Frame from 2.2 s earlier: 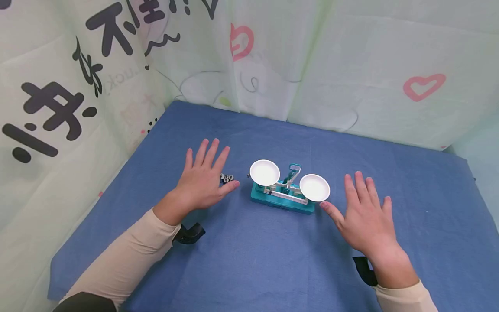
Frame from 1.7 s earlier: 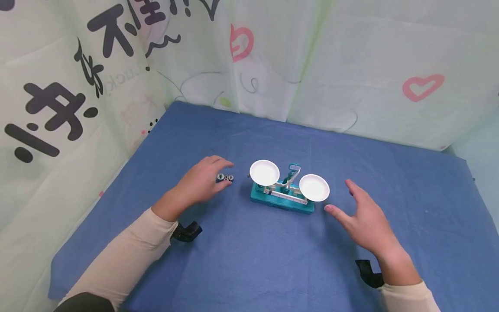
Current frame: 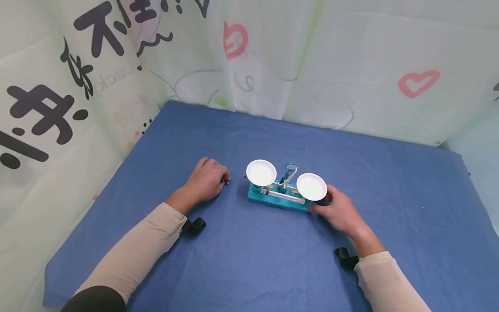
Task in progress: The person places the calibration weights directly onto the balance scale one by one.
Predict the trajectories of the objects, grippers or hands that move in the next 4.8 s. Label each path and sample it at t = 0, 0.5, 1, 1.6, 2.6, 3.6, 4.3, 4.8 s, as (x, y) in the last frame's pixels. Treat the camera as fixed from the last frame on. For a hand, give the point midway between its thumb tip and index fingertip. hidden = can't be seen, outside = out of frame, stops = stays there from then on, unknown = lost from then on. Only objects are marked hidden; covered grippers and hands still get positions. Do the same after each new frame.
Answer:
medium steel calibration weight: hidden (222, 176) (235, 166) (256, 164) hidden (263, 173) stops
left hand: (232, 180) (231, 177) (242, 167) (264, 166) (274, 167) (233, 173) (232, 176) (234, 171)

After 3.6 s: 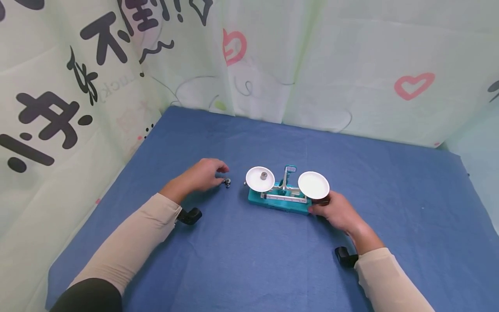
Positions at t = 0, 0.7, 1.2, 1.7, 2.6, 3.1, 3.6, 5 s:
small steel calibration weight: hidden (223, 178) (224, 172) (237, 165) (257, 172) stops
left hand: (233, 176) (233, 178) (234, 174) (246, 168) (265, 174) (266, 174) (262, 168) (236, 179)

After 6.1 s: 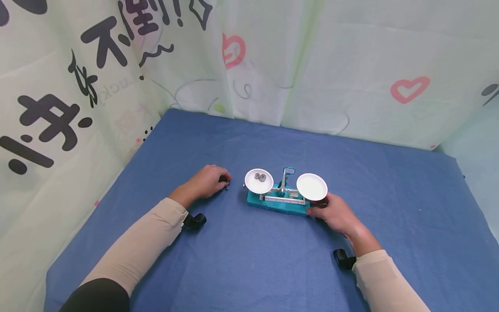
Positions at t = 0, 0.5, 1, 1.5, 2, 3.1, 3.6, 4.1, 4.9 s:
small steel calibration weight: (228, 183) (231, 174) (242, 170) (251, 175) stops
left hand: (236, 181) (239, 174) (250, 172) (258, 177) (260, 178) (256, 169) (242, 175) (237, 183) (237, 187)

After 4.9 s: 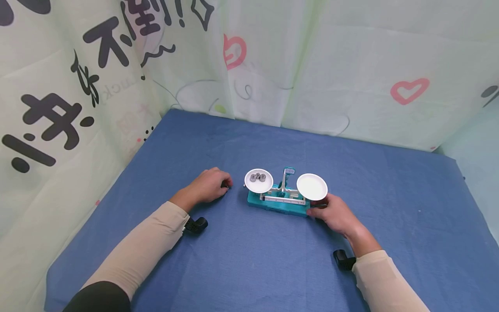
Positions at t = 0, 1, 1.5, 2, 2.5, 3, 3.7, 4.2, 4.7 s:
tiny steel calibration weight: (228, 186) (230, 180) (236, 174) (249, 174) (256, 177) (257, 179) stops
left hand: (237, 188) (239, 181) (244, 175) (255, 175) (262, 178) (266, 179) stops

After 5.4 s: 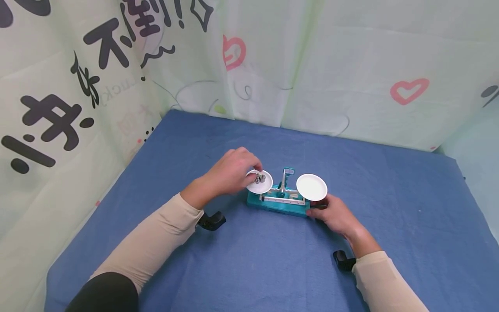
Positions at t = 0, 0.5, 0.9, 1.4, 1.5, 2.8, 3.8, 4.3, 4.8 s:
large steel calibration weight: hidden hidden (214, 179) (216, 181) (216, 182) (219, 179) (244, 166) (271, 167) (298, 175)
left hand: (264, 174) (241, 176) (230, 180) (226, 182) (226, 182) (229, 181) (253, 169) (278, 172) (306, 181)

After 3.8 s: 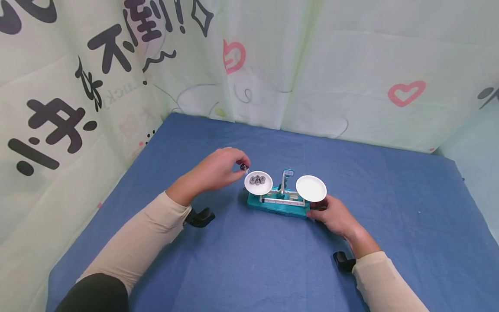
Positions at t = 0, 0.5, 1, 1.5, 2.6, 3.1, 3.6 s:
large steel calibration weight: (244, 167) (271, 168) (298, 176) (313, 179) hidden hidden (311, 189)
left hand: (254, 171) (278, 173) (305, 182) (321, 184) (324, 186) (324, 184) (307, 174)

